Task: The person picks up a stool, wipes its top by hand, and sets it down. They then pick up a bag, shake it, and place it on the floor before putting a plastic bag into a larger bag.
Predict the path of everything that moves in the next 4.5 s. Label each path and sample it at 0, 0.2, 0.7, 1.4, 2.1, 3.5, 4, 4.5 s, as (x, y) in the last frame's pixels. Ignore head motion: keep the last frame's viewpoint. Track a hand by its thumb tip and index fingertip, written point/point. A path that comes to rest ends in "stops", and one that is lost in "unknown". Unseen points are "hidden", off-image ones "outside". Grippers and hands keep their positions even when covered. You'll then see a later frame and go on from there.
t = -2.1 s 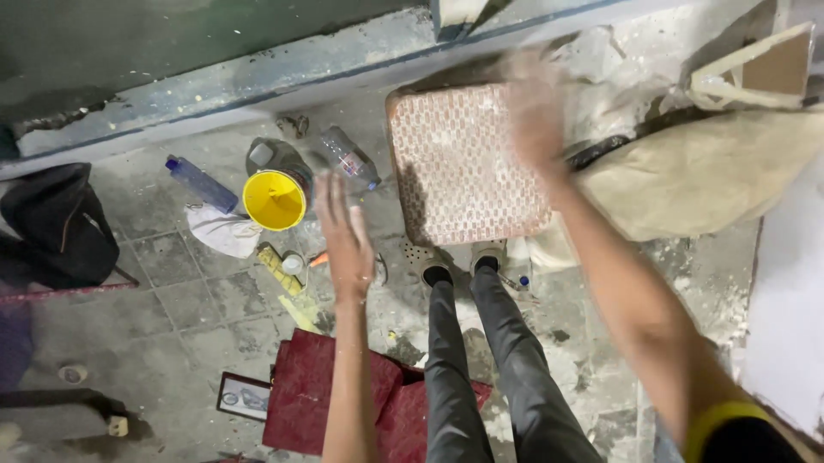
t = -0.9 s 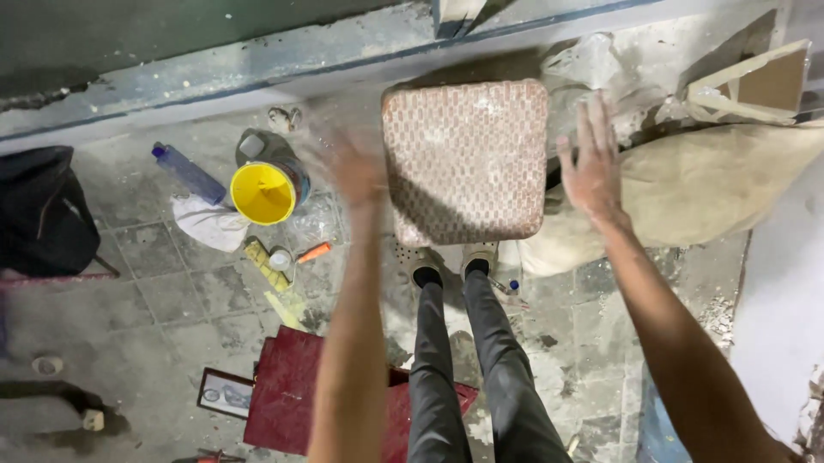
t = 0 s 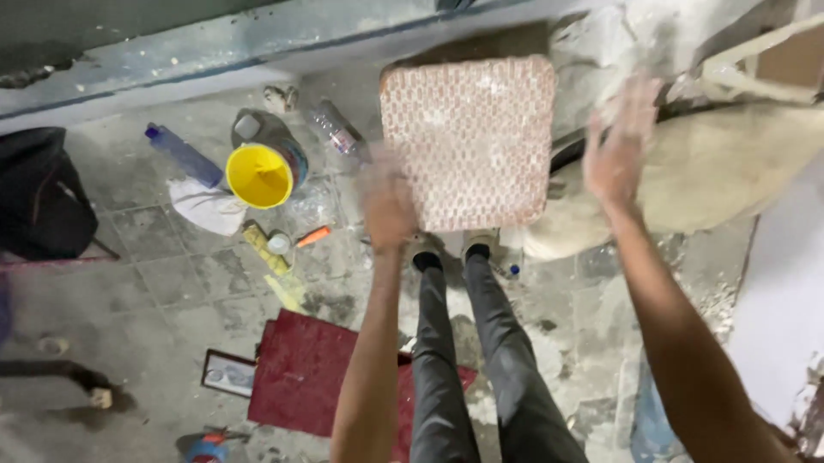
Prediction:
left hand: (418, 186)/(388, 154) (389, 181)/(347, 163) (367, 196)/(330, 194) (373, 128)/(343, 100) (452, 315)/(424, 262) outside outside outside
right hand: (593, 124)/(623, 85) (529, 149)/(537, 118) (506, 173)/(535, 132) (508, 138)/(518, 102) (625, 306)/(669, 255) outside outside outside

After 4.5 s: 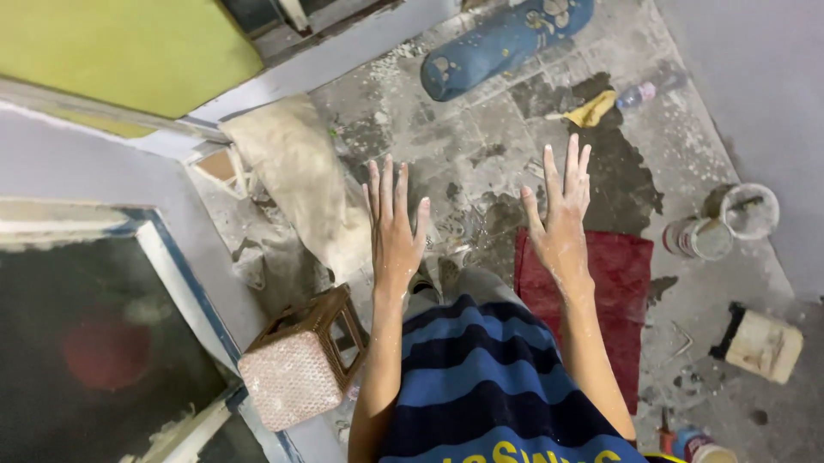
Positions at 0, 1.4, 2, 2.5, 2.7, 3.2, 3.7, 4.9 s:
left hand: (425, 200)/(401, 162) (711, 12)/outside outside outside outside outside outside (460, 93)/(432, 108)
right hand: (523, 191)/(546, 147) (818, 42)/outside outside outside outside outside outside outside

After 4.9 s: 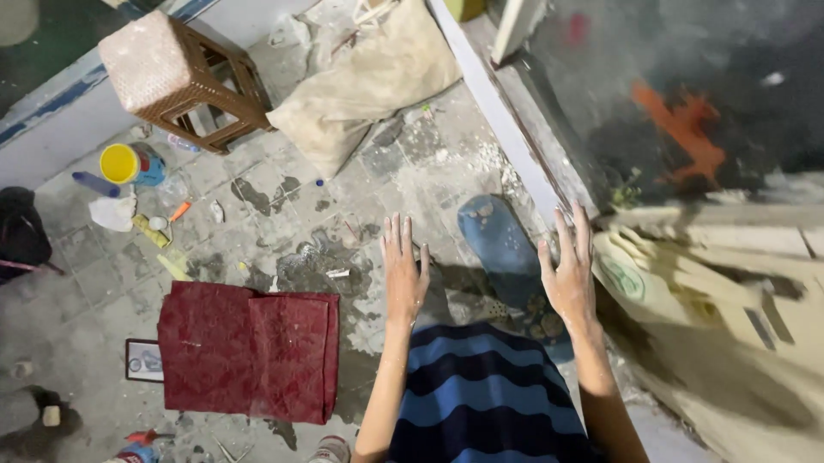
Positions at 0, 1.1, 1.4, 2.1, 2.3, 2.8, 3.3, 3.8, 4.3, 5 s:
dark gray flat scrap: (389, 132) (389, 132) (389, 132) (389, 132) (397, 142) (401, 129) (377, 77) (419, 70) (481, 207) (551, 310)
left hand: (424, 246)/(405, 216) (317, 91)/(293, 73) (334, 85)/(315, 72) (367, 133)/(358, 123) (369, 137)/(361, 128) (369, 132)/(361, 123) (345, 88)/(336, 73) (348, 50)/(340, 17) (410, 125)/(422, 95) (519, 270)/(533, 248)
right hand: (541, 242)/(557, 211) (400, 34)/(401, 5) (380, 37)/(376, 15) (390, 123)/(384, 115) (396, 122)/(387, 110) (399, 130)/(397, 109) (370, 76)/(375, 47) (393, 77)/(420, 46) (449, 213)/(468, 216) (531, 330)/(557, 334)

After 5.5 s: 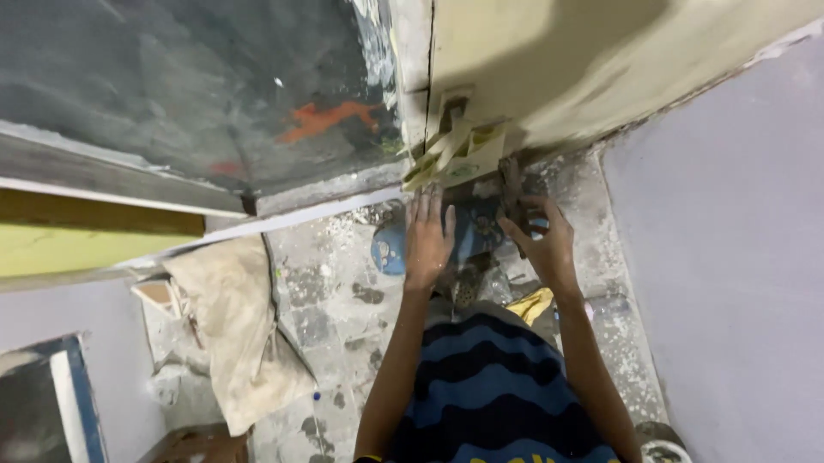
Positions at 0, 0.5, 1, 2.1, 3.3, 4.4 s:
cream tote bag with green logo: (461, 161) (461, 161) (462, 149) (497, 196) stops
dark gray flat scrap: (510, 190) (550, 164) (561, 130) (566, 163) (530, 193) hidden
left hand: (451, 206)/(436, 181) (487, 155)/(472, 125) (468, 116)/(453, 113) (523, 246)/(523, 237) (501, 244)/(498, 239) (447, 287)/(426, 269)
right hand: (502, 221)/(523, 199) (543, 193)/(560, 178) (563, 161)/(576, 143) (573, 185)/(580, 170) (540, 178)/(529, 191) (482, 247)/(473, 240)

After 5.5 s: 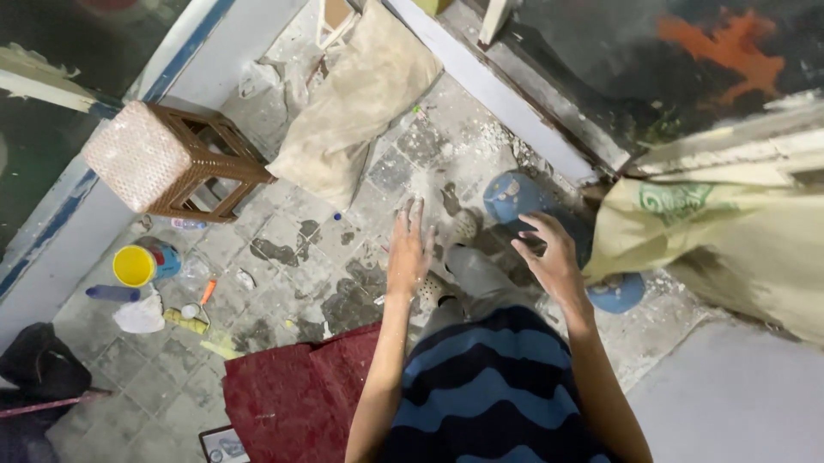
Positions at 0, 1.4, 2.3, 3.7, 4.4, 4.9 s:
small green and pink wrapper: (415, 112) (415, 112) (444, 143) (618, 287) (630, 249) hidden
left hand: (433, 228)/(418, 197) (400, 135)/(394, 119) (394, 155)/(388, 136) (571, 263)/(584, 232) (656, 226)/(668, 197) (679, 215)/(688, 184)
right hand: (514, 242)/(522, 214) (421, 121)/(429, 107) (437, 142)/(449, 138) (619, 305)/(637, 306) (647, 254)/(643, 257) (675, 206)/(672, 206)

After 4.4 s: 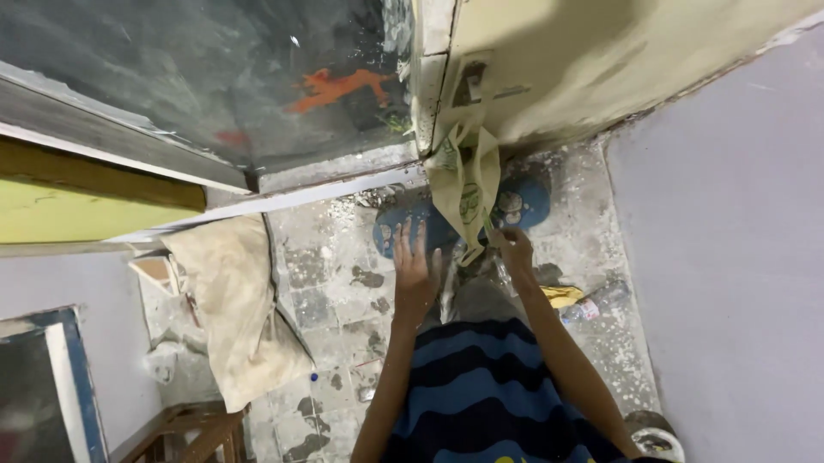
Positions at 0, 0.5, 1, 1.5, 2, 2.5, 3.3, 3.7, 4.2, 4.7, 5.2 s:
left hand: (438, 251)/(422, 223) (454, 217)/(433, 192) (446, 238)/(419, 216) (367, 305)/(333, 286) (253, 379)/(216, 377) (175, 432)/(138, 437) outside outside outside (97, 444)/(76, 449) (143, 404)/(125, 412)
right hand: (495, 233)/(500, 233) (485, 169)/(487, 167) (495, 194)/(500, 189) (398, 244)/(400, 234) (291, 311)/(295, 302) (176, 368)/(180, 357) (56, 451)/(57, 443) outside outside/(4, 458) (79, 406)/(74, 402) (160, 370)/(141, 369)

